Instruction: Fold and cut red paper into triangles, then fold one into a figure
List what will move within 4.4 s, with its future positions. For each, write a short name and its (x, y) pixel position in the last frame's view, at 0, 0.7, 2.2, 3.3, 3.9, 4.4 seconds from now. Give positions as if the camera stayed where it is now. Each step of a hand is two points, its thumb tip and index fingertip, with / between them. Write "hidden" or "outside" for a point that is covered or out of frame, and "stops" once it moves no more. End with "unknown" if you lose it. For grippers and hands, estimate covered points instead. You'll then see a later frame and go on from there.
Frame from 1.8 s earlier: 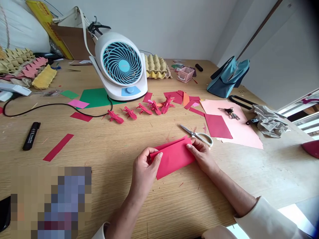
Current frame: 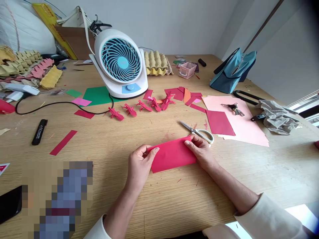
folded red paper sheet: (173, 154) (173, 156) (170, 158) (171, 159) (173, 166) (173, 172)
left hand: (158, 148)/(157, 152) (159, 149)/(158, 152) (158, 149)/(156, 154) (158, 149)/(155, 157) (162, 155)/(158, 160) (162, 159)/(162, 162)
right hand: (186, 141)/(188, 145) (185, 142)/(188, 147) (184, 143)/(186, 149) (183, 145)/(184, 149) (179, 150)/(182, 152) (177, 155)/(179, 156)

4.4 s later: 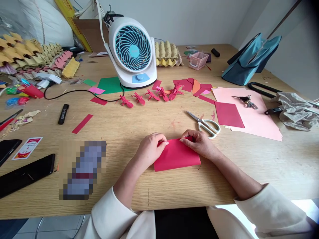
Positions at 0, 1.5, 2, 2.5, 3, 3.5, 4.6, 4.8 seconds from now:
left hand: (166, 142)/(166, 146) (167, 145)/(172, 148) (187, 169)/(177, 151) (190, 180)/(180, 151) (194, 184)/(182, 153) (194, 183)/(182, 153) (202, 194)/(198, 162) (200, 193)/(192, 160)
right hand: (181, 139)/(183, 142) (180, 142)/(176, 147) (180, 144)/(177, 147) (181, 144)/(173, 146) (177, 143)/(173, 147) (178, 143)/(169, 145) stops

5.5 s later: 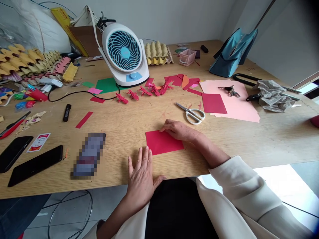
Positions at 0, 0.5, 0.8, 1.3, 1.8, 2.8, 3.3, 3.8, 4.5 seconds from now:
folded red paper sheet: (164, 142) (164, 142) (164, 142) (164, 137) (161, 115) (157, 113) (158, 118) (159, 132) (161, 120)
left hand: (164, 172)/(153, 150) (193, 174)/(185, 147) (188, 169)/(184, 145) (168, 147)/(167, 135) (150, 110)/(149, 119) (152, 116)/(153, 121) (156, 119)/(159, 118) (158, 121)/(159, 116) (149, 123)/(152, 108)
right hand: (167, 130)/(160, 132) (167, 130)/(160, 132) (167, 129)/(161, 132) (172, 117)/(167, 118) (179, 109)/(171, 110) (165, 122)/(167, 125) (170, 117)/(168, 120) (172, 116)/(167, 117) (178, 109)/(171, 107)

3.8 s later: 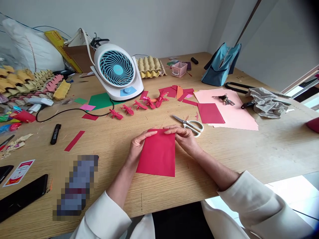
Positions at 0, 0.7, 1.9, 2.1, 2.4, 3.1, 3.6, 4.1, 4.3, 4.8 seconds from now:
folded red paper sheet: (158, 152) (159, 138) (165, 150) (163, 154) (164, 170) (164, 177) (167, 167) (169, 149) (166, 142) (159, 136)
left hand: (156, 140)/(157, 133) (146, 141)/(148, 125) (158, 143)/(157, 149) (159, 145)/(157, 152) (161, 156)/(155, 161) (164, 158)/(153, 161) (160, 152)/(148, 157) (148, 137)/(147, 145) (145, 133)/(149, 140) (147, 135)/(147, 131)
right hand: (170, 133)/(165, 134) (176, 125)/(168, 122) (170, 131)/(170, 133) (172, 138)/(172, 141) (175, 148)/(175, 149) (163, 156)/(166, 159) (168, 147)/(174, 151) (175, 133)/(181, 140) (177, 128)/(181, 136) (173, 126)/(173, 134)

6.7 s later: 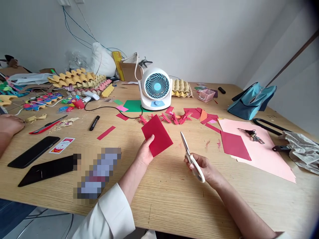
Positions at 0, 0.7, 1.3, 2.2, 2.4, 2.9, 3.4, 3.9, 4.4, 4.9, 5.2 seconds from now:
white-handled scissors: (191, 158) (186, 167) (186, 166) (191, 164) stops
left hand: (155, 134)/(157, 132) (150, 131)/(155, 131) (150, 132)/(155, 132) (159, 138)/(160, 133) (162, 140)/(163, 135) (160, 139)/(161, 135) (163, 142)/(164, 138) (163, 142)/(163, 138) (162, 142)/(163, 138) (163, 142)/(164, 138) (165, 145)/(166, 141)
right hand: (188, 165)/(187, 164) (189, 168)/(180, 180) (190, 167)/(180, 180) (191, 163)/(180, 173) (190, 162)/(180, 173) (190, 163)/(179, 172) (192, 163)/(179, 170) (191, 163)/(182, 172) stops

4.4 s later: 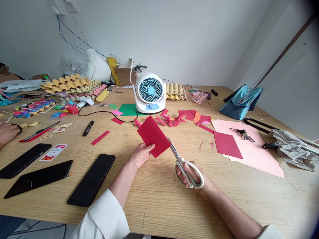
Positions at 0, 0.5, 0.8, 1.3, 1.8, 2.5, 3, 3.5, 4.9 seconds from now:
folded red paper sheet: (154, 136) (154, 137) (156, 139) (158, 140) (158, 141) (160, 142) (161, 141) (161, 141) (155, 137)
left hand: (155, 145)/(157, 141) (157, 145)/(158, 141) (158, 148)/(160, 143) (161, 149)/(162, 145) (160, 149)/(162, 144) (162, 151)/(163, 147) (157, 144)/(157, 143) (157, 145)/(157, 143) (151, 141)/(152, 138)

